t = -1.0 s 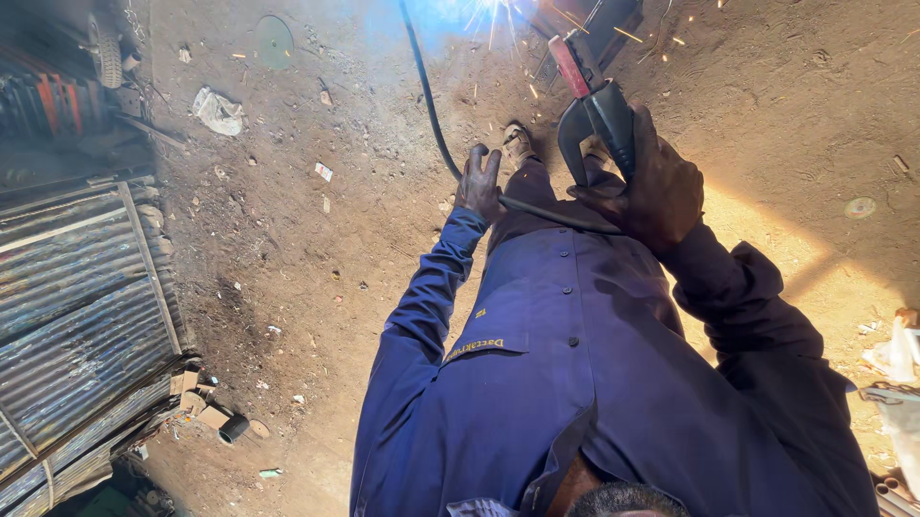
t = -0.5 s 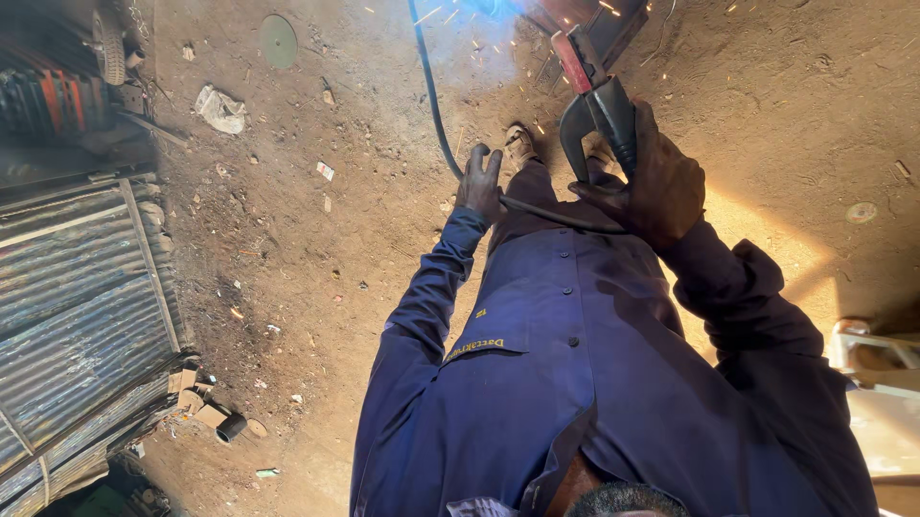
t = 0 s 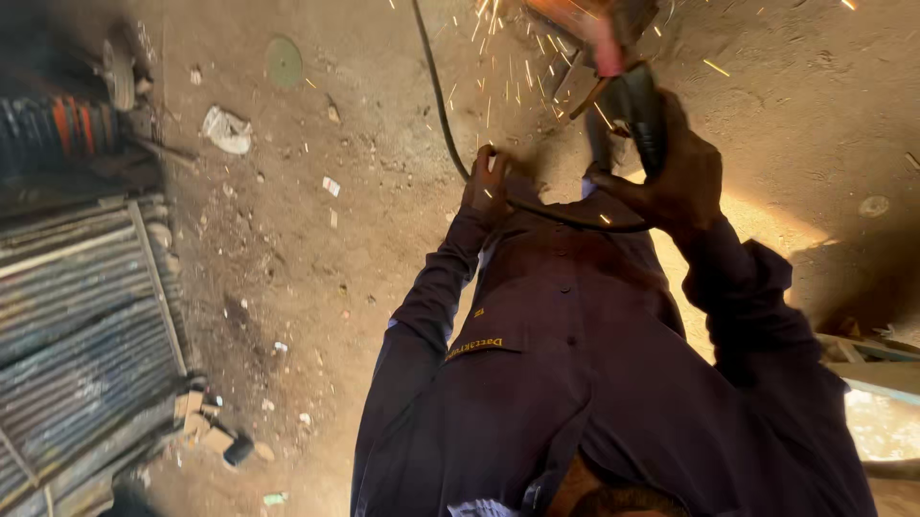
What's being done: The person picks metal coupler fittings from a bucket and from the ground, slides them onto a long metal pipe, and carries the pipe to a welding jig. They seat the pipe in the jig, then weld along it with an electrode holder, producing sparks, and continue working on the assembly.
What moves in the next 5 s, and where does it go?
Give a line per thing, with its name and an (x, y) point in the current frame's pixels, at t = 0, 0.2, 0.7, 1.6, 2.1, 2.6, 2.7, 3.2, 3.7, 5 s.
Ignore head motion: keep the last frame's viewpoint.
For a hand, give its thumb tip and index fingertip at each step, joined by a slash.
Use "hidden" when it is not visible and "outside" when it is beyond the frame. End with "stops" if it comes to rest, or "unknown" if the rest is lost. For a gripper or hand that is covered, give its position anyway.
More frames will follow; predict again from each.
red and black electrode holder: (627, 89) (680, 105) (569, 199) (519, 67) (446, 116) (465, 100) (473, 99) (495, 64) outside outside
black welding cable: (515, 204) (493, 200) (419, 183) (403, 20) outside outside outside outside outside outside
left hand: (508, 200)/(508, 157) (487, 186)/(487, 145) (435, 162)/(434, 127) outside outside outside outside outside outside outside
right hand: (594, 180)/(659, 91) (621, 172)/(673, 128) (535, 232)/(573, 187) (470, 97)/(520, 66) (397, 108)/(449, 116) (413, 96)/(459, 103) (420, 98)/(471, 102) (438, 87)/(501, 62) (358, 28)/outside outside

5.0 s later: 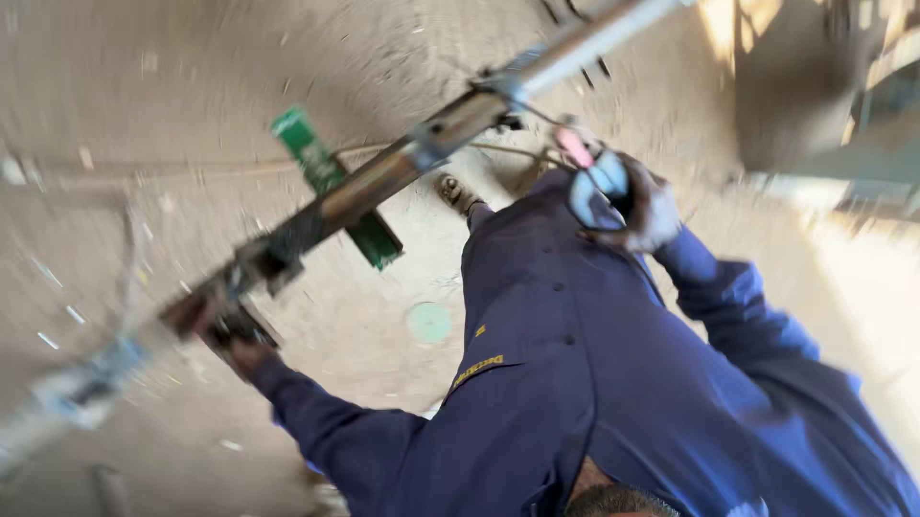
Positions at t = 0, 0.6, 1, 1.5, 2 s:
red and black electrode holder: (594, 180) (675, 142) (704, 155) (706, 171) (684, 116)
black welding cable: (503, 148) (555, 138) (577, 131) (576, 135) (565, 140)
left hand: (237, 331)/(231, 328) (279, 150)/(269, 138) outside outside outside
right hand: (589, 231)/(618, 153) (627, 203)/(683, 138) (653, 203)/(708, 158) (651, 205)/(708, 176) (619, 167)/(717, 127)

